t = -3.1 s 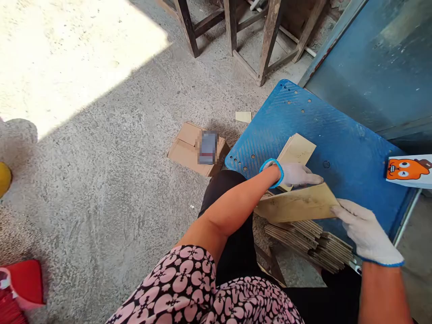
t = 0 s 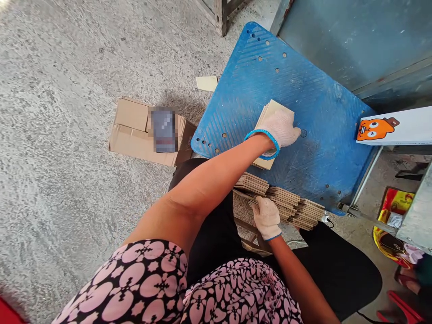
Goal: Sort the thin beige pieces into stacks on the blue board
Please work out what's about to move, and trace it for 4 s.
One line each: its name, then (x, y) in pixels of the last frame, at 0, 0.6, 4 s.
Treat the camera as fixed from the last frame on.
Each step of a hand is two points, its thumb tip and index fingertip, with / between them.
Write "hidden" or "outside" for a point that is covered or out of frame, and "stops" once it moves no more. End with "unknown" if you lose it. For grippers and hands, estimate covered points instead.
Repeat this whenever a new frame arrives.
thin beige piece: hidden (249, 200) (272, 134)
left hand: (299, 132)/(292, 126) (293, 137)/(288, 133) (273, 127)/(264, 121)
right hand: (256, 205)/(256, 201) (260, 204)/(259, 207) (278, 153)/(279, 153)

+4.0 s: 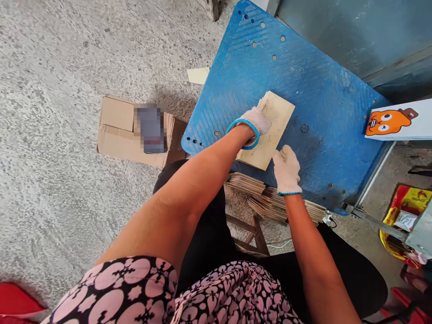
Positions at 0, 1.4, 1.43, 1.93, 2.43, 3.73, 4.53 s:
thin beige piece: hidden (242, 195) (242, 194) (287, 163) (280, 137) (268, 135) (268, 133)
left hand: (268, 124)/(259, 117) (287, 124)/(283, 116) (287, 125)/(283, 117) (295, 156)/(287, 158) (283, 119)/(282, 127) (270, 126)/(258, 116) (274, 121)/(265, 110)
right hand: (275, 153)/(276, 152) (252, 205)/(251, 205) (252, 205)/(252, 205) (330, 167)/(327, 164) (316, 124)/(311, 128) (281, 126)/(282, 128) (259, 202)/(256, 200)

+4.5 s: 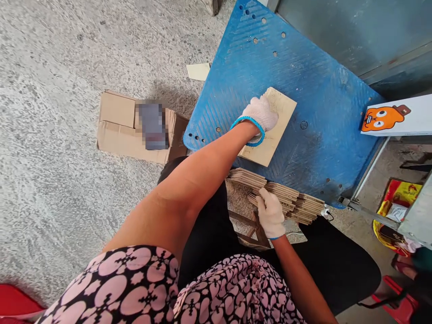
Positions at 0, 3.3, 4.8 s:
left hand: (275, 117)/(266, 106) (280, 116)/(261, 106) (288, 114)/(277, 100)
right hand: (260, 197)/(257, 194) (281, 115)/(285, 115) (255, 201)/(255, 198)

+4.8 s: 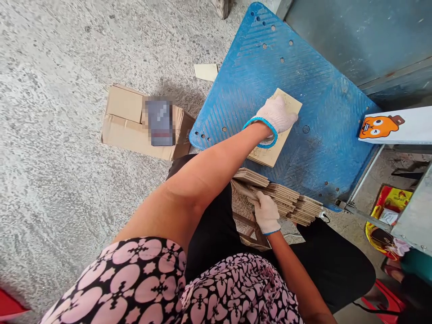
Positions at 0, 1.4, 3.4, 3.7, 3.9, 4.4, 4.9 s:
thin beige piece: (246, 191) (296, 123) (278, 127) stops
left hand: (295, 117)/(283, 104) (295, 93)/(293, 108) (276, 127)/(267, 113) (276, 127)/(269, 114) (275, 126)/(268, 114) (277, 126)/(270, 113) (276, 127)/(268, 118)

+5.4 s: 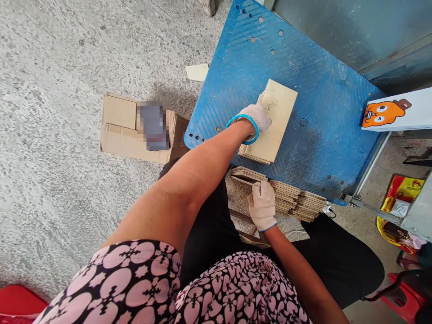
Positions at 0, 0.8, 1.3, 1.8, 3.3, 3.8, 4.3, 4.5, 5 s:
thin beige piece: (246, 182) (257, 188) (312, 129) (290, 116) hidden (276, 119) (277, 119) (272, 125) (272, 125)
right hand: (251, 194)/(253, 187) (278, 185)/(272, 186) (368, 102)/(350, 105) (294, 127)/(293, 129) unknown

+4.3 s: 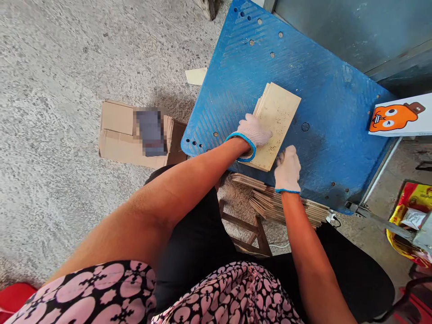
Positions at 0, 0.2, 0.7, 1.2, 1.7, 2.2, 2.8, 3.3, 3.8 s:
thin beige piece: (273, 127) (265, 135) stops
thin beige piece: hidden hidden hidden hidden hidden (244, 191) (256, 196) (300, 154) (284, 136)
left hand: (270, 134)/(253, 123) (279, 128)/(262, 114) (308, 161)/(286, 135) (299, 163)/(287, 142) (295, 155)/(286, 133) (294, 157)/(284, 136) (288, 156)/(280, 147) (294, 135)/(292, 146) (284, 122)/(280, 128)

